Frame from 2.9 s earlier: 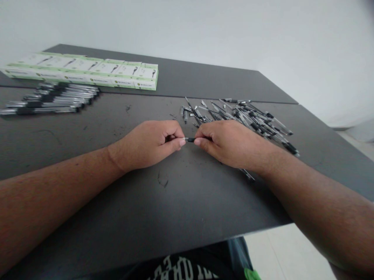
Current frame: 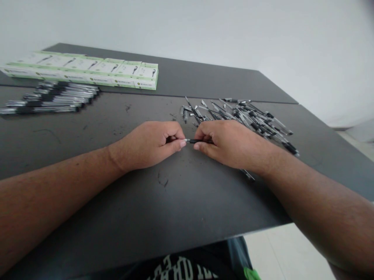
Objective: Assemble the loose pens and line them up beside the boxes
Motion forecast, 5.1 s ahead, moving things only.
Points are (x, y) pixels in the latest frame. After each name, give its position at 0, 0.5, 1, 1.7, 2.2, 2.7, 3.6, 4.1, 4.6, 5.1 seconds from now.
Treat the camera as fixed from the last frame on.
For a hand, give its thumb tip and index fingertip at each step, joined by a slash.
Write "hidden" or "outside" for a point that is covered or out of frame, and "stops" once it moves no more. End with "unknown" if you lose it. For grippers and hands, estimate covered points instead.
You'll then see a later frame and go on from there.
clear pen with black grip: (195, 141) (192, 141) (192, 141) (194, 141) (192, 141) (192, 143) (193, 142) (195, 143) (192, 141) (205, 117)
left hand: (183, 144)/(177, 146) (182, 144)/(177, 146) (183, 144)/(177, 146) (183, 144)/(178, 146) (182, 144)/(179, 146) (182, 145)/(179, 147) (183, 145)/(179, 147) (182, 145)/(179, 147) (182, 144)/(178, 146) (178, 138)/(182, 128)
right hand: (195, 144)/(195, 143) (194, 143)/(194, 143) (194, 143)/(196, 145) (197, 144)/(198, 146) (195, 143)/(194, 143) (195, 145)/(192, 144) (195, 145)/(196, 147) (196, 147)/(195, 145) (195, 142)/(194, 145) (208, 120)/(204, 124)

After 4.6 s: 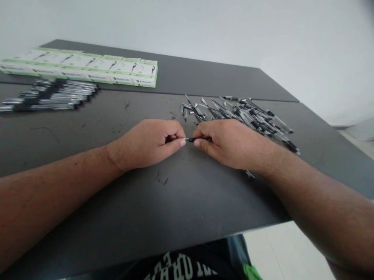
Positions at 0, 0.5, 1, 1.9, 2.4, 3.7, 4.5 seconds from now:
clear pen with black grip: (192, 140) (205, 115) (222, 119) (208, 141) (204, 128) (202, 123) (202, 128)
thin pen ink refill: hidden hidden hidden hidden (193, 142) (185, 133) (182, 125)
left hand: (182, 142)/(178, 145) (178, 136)/(182, 127) (176, 138)/(179, 138) (177, 139)/(179, 139) (184, 149)/(193, 142) (178, 134)/(177, 133) (173, 128)/(174, 125)
right hand: (195, 141)/(194, 144) (209, 118)/(204, 122) (214, 130)/(220, 131) (216, 154)/(212, 152) (200, 145)/(197, 136) (205, 125)/(199, 136) (211, 131)/(202, 128)

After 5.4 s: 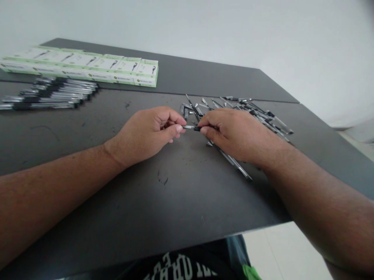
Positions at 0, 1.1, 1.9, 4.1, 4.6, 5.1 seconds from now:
clear pen with black grip: (198, 128) (195, 134) (193, 127) (199, 112) (200, 113) (197, 118)
left hand: (179, 129)/(184, 126) (181, 131)/(184, 133) (180, 127)/(180, 126) (104, 247)/(112, 237) (108, 271)/(107, 274) unknown
right hand: (203, 128)/(196, 131) (200, 132)/(195, 136) (205, 131)/(199, 129) (206, 120)/(203, 119) (206, 121)/(204, 119) (203, 124)/(200, 123)

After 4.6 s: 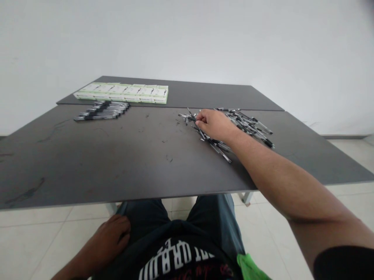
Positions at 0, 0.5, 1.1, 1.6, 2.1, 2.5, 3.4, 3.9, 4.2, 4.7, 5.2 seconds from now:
clear pen with black grip: (193, 118) (191, 121) (186, 125) (185, 129) stops
right hand: (197, 123)/(196, 123) (195, 125)/(194, 125) (192, 129)/(191, 129) (190, 132)/(189, 131) (189, 134)/(188, 133) stops

